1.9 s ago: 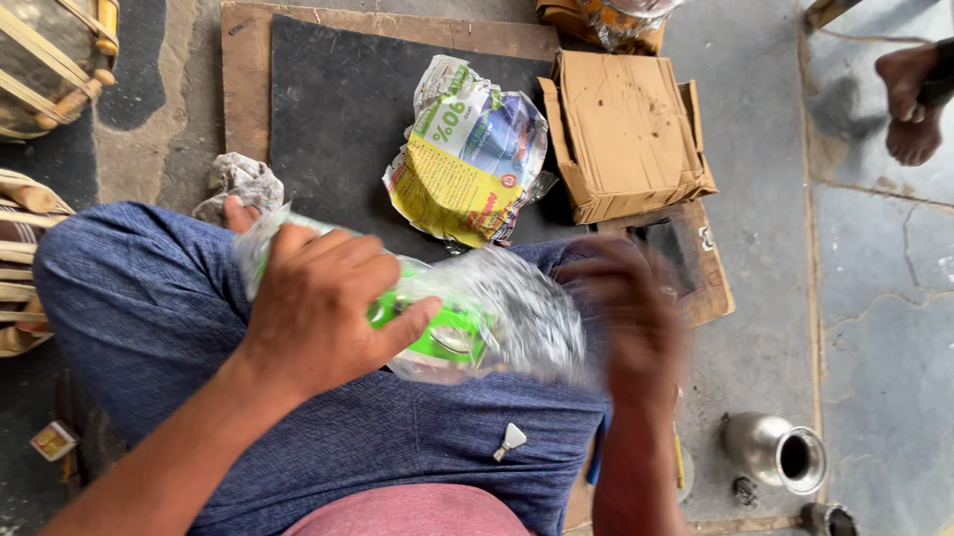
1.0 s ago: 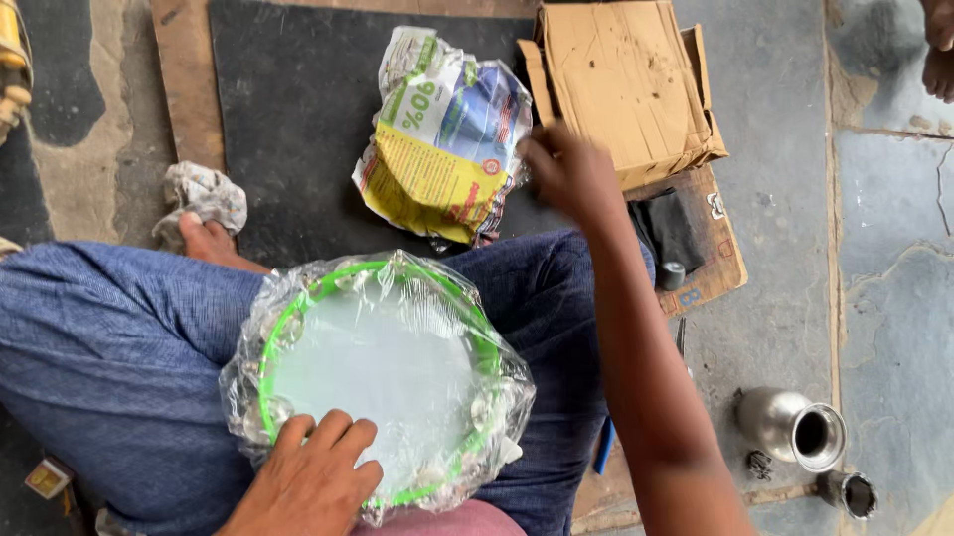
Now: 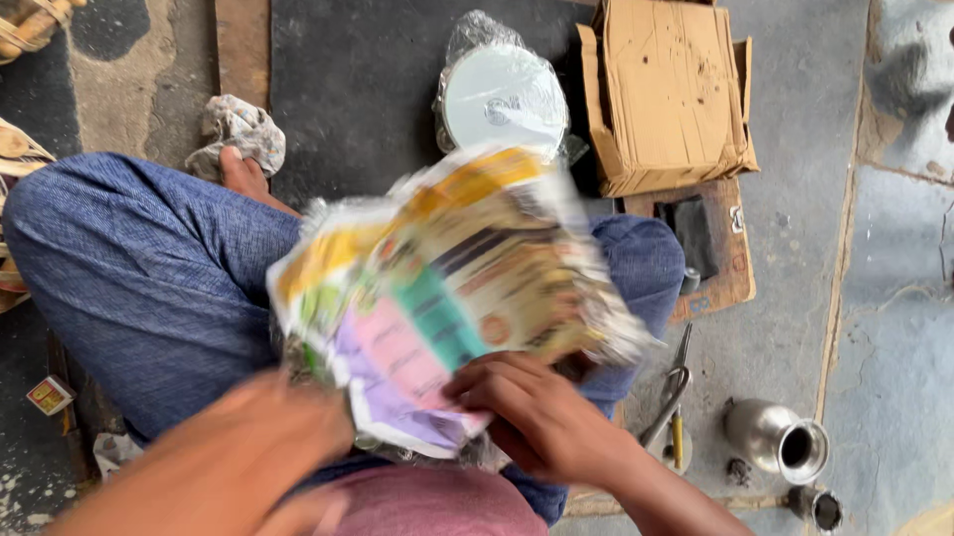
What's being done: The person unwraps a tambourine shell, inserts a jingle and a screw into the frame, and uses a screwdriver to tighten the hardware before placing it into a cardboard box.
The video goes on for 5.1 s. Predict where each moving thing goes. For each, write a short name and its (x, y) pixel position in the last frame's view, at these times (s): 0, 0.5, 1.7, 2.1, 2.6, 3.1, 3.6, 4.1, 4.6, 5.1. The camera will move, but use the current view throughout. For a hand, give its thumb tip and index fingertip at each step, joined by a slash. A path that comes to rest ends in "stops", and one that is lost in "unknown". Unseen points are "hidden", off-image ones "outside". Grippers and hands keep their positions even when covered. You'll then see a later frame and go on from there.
large green tambourine in plastic wrap: (391, 372) (435, 380) (432, 368) (432, 364) (403, 390) (402, 386) (415, 377) (441, 386) (466, 380) (449, 378)
crumpled printed paper sheet: (455, 298) (394, 316) (410, 318) (411, 320) (352, 296) (330, 334) (370, 315) (402, 283) (376, 229) (368, 234)
small green tambourine in plastic wrap: (502, 101) (502, 101) (495, 115) (499, 90) (415, 327) (376, 341) (388, 336) (417, 340) (447, 342) (448, 358)
dented brown cardboard box: (668, 97) (668, 97) (668, 97) (668, 97) (668, 97) (668, 97) (668, 97) (668, 97) (681, 112) (683, 119)
left hand: (341, 481)/(349, 420) (416, 373)/(422, 308) (428, 400)/(446, 295) (430, 402)/(451, 294) (414, 467)/(415, 398) outside/(402, 452) (373, 382)/(349, 347) (409, 375)/(392, 296) (628, 165)/(597, 123) (628, 141)/(605, 126)
right hand: (491, 425)/(467, 404) (434, 328)/(417, 278) (517, 128)/(568, 118) (524, 113)/(560, 80) (489, 423)/(503, 376) (423, 432)/(404, 400) (439, 414)/(418, 397) (452, 281)/(451, 219) (441, 285)/(428, 242) (423, 292)/(410, 260)

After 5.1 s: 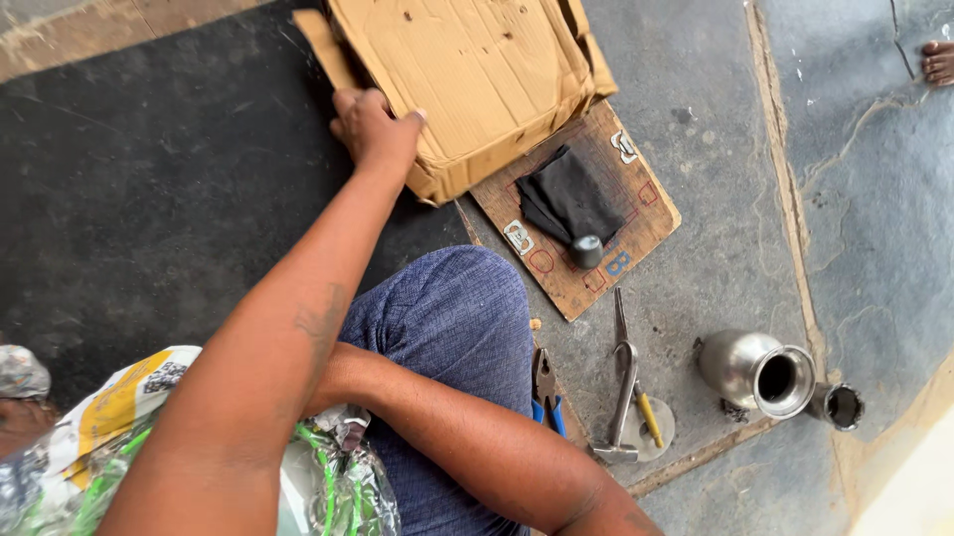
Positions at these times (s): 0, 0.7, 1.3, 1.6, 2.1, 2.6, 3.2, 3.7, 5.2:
large green tambourine in plastic wrap: (320, 499) (473, 479) (556, 461) (575, 453) (571, 452) (565, 468) (521, 466) (506, 470) hidden
crumpled printed paper sheet: (127, 409) (409, 417) (510, 388) (515, 384) (491, 393) (503, 420) (477, 410) (462, 403) hidden
small green tambourine in plastic wrap: (291, 499) (465, 481) (559, 430) (566, 425) (551, 425) (538, 438) (486, 426) (472, 428) hidden
dented brown cardboard box: (462, 71) outside (270, 327) (262, 317) (176, 364) (134, 414) (123, 472) (132, 470) (245, 455)
left hand: (421, 119)/(388, 113) outside (98, 316)/(105, 292) (66, 310)/(94, 298) (314, 486)/(244, 393) outside/(283, 523) outside outside (118, 457)/(115, 356)
right hand: (243, 425)/(216, 393) (531, 397)/(515, 334) (624, 400)/(619, 345) (628, 387)/(628, 330) (596, 373)/(584, 289) (565, 373)/(549, 297) (483, 361)/(490, 279) (475, 348)/(478, 292) (450, 389)/(461, 327)

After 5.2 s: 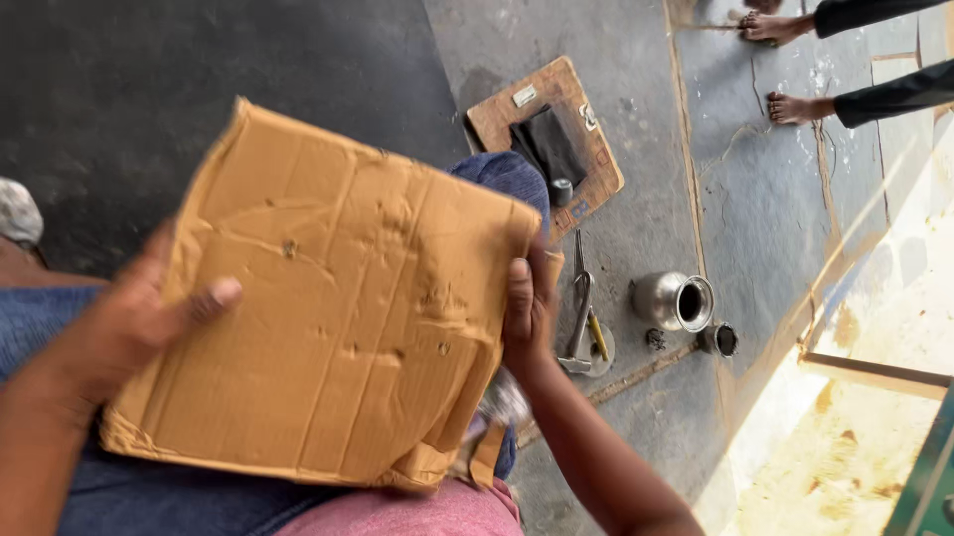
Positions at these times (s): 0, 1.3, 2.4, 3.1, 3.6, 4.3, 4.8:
dented brown cardboard box: (335, 305) (318, 304) (356, 299) (73, 155) hidden hidden hidden
left hand: (234, 281)/(216, 209) (233, 304)/(187, 221) (264, 320)/(201, 214) outside outside (198, 164)/(169, 103) (216, 158)/(202, 132)
right hand: (521, 262)/(526, 221) (509, 370)/(516, 358) (510, 304)/(517, 254) (576, 216)/outside (486, 257)/(460, 214) (454, 169)/(449, 140) outside

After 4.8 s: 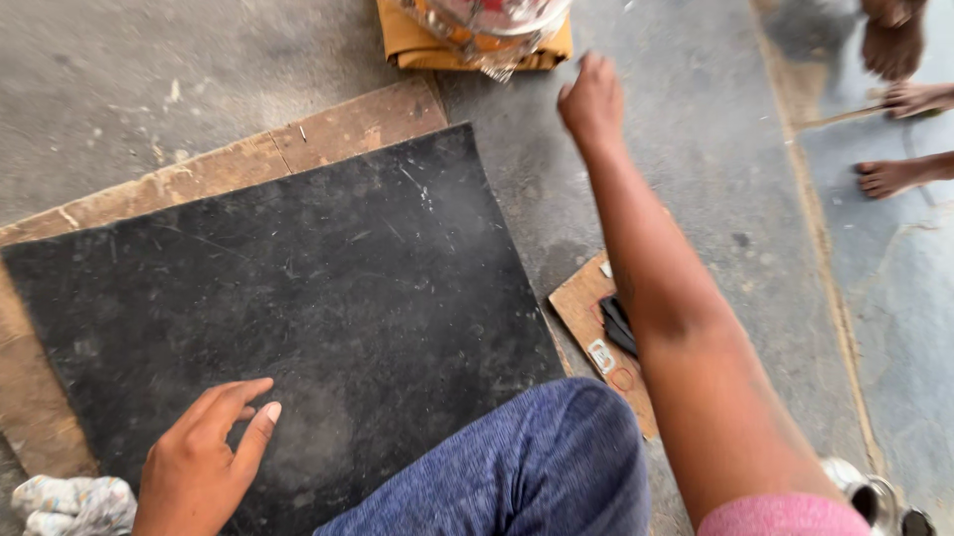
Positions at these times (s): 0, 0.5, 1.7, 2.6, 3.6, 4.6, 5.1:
small red tambourine: hidden hidden (677, 156) outside outside outside outside
clear plastic bag: hidden hidden (675, 162) outside outside hidden hidden
large red tambourine in plastic wrap: (484, 22) (493, 63) (580, 197) stops
flat orange-brown cardboard box: (470, 45) (476, 63) (545, 236) stops
left hand: (276, 410)/(264, 384) (289, 410)/(276, 385) (320, 407)/(315, 387) (297, 430)/(317, 368) outside/(333, 455) outside outside
right hand: (567, 86)/(579, 66) (568, 62)/(573, 61) (701, 134)/(713, 156) (499, 459)/(576, 330) outside (627, 524)/(611, 524) outside

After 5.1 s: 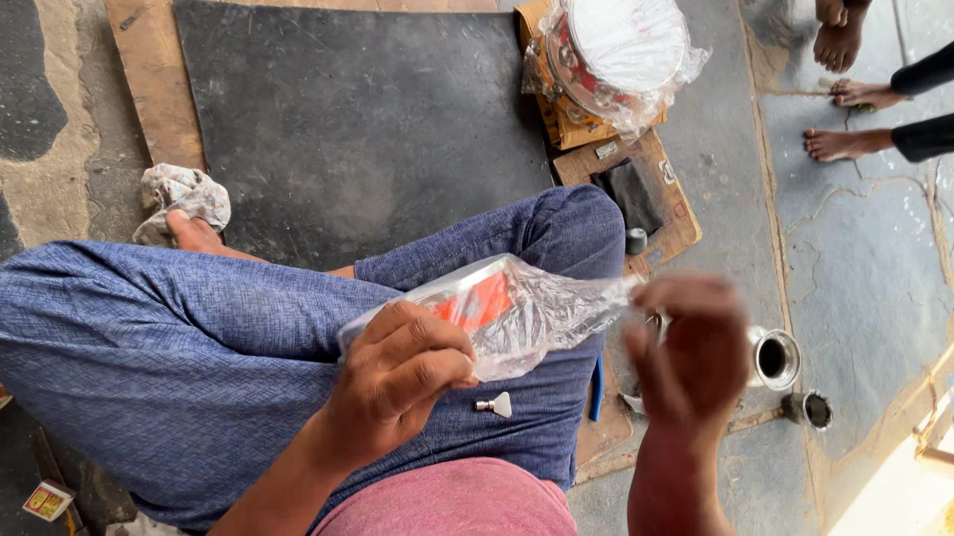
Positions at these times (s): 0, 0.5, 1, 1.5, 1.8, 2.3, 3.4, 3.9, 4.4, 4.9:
small red tambourine: (447, 320) (464, 328) (439, 359) (483, 364) (509, 362) (509, 364) (533, 386) (532, 379) (523, 382) (523, 376)
clear plastic bag: (514, 313) (510, 340) (501, 352) (564, 367) (584, 361) (613, 369) (616, 388) (625, 388) (615, 394) (615, 385)
left hand: (479, 378)/(466, 373) (467, 346)/(449, 337) (596, 483)/(589, 474) (406, 278)/(403, 281) (412, 285)/(401, 289) (461, 328)/(450, 333) (473, 364)/(471, 370) (467, 357)/(463, 359) (492, 357)/(480, 358) (494, 337)/(475, 340)
right hand: (617, 335)/(630, 315) (540, 419)/(521, 405) (510, 375)/(504, 335) (552, 354)/(548, 295) (603, 353)/(587, 293) (606, 392)/(616, 325) (595, 425)/(592, 349) (607, 427)/(589, 353) (589, 434)/(560, 374) (581, 426)/(555, 407)

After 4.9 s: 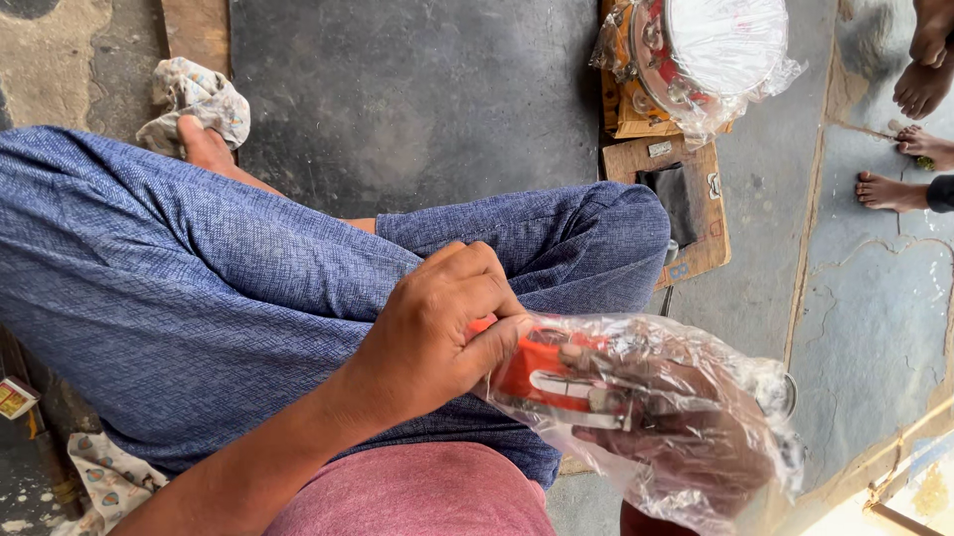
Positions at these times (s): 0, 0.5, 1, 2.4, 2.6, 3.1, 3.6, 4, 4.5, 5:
small red tambourine: (544, 372) (555, 361) (599, 334) (640, 200) (572, 214) (509, 252) (501, 249) (481, 284) (476, 307) (501, 322)
clear plastic bag: (656, 409) (654, 401) (673, 373) (127, 50) (159, 5) stops
small metal drum tuning key: (500, 396) (500, 396) (500, 396) (500, 396) (500, 396) (500, 396) (500, 396) (500, 396) (524, 369) (514, 316)
left hand: (525, 325)/(503, 324) (512, 300)/(497, 300) (464, 324)/(468, 300) (87, 133)/(79, 123) (140, 82)/(139, 64) (499, 391)/(484, 291) (541, 386)/(534, 231) (496, 329)/(515, 220) (509, 338)/(494, 247) (519, 354)/(519, 276)
right hand: (588, 435)/(573, 413) (584, 425)/(574, 350) (662, 396)/(693, 321) (747, 244)/(730, 189) (684, 230)/(669, 185) (645, 260)/(610, 221) (598, 263)/(564, 201) (512, 378)/(523, 348) (514, 389)/(527, 372) (533, 320)/(539, 298)

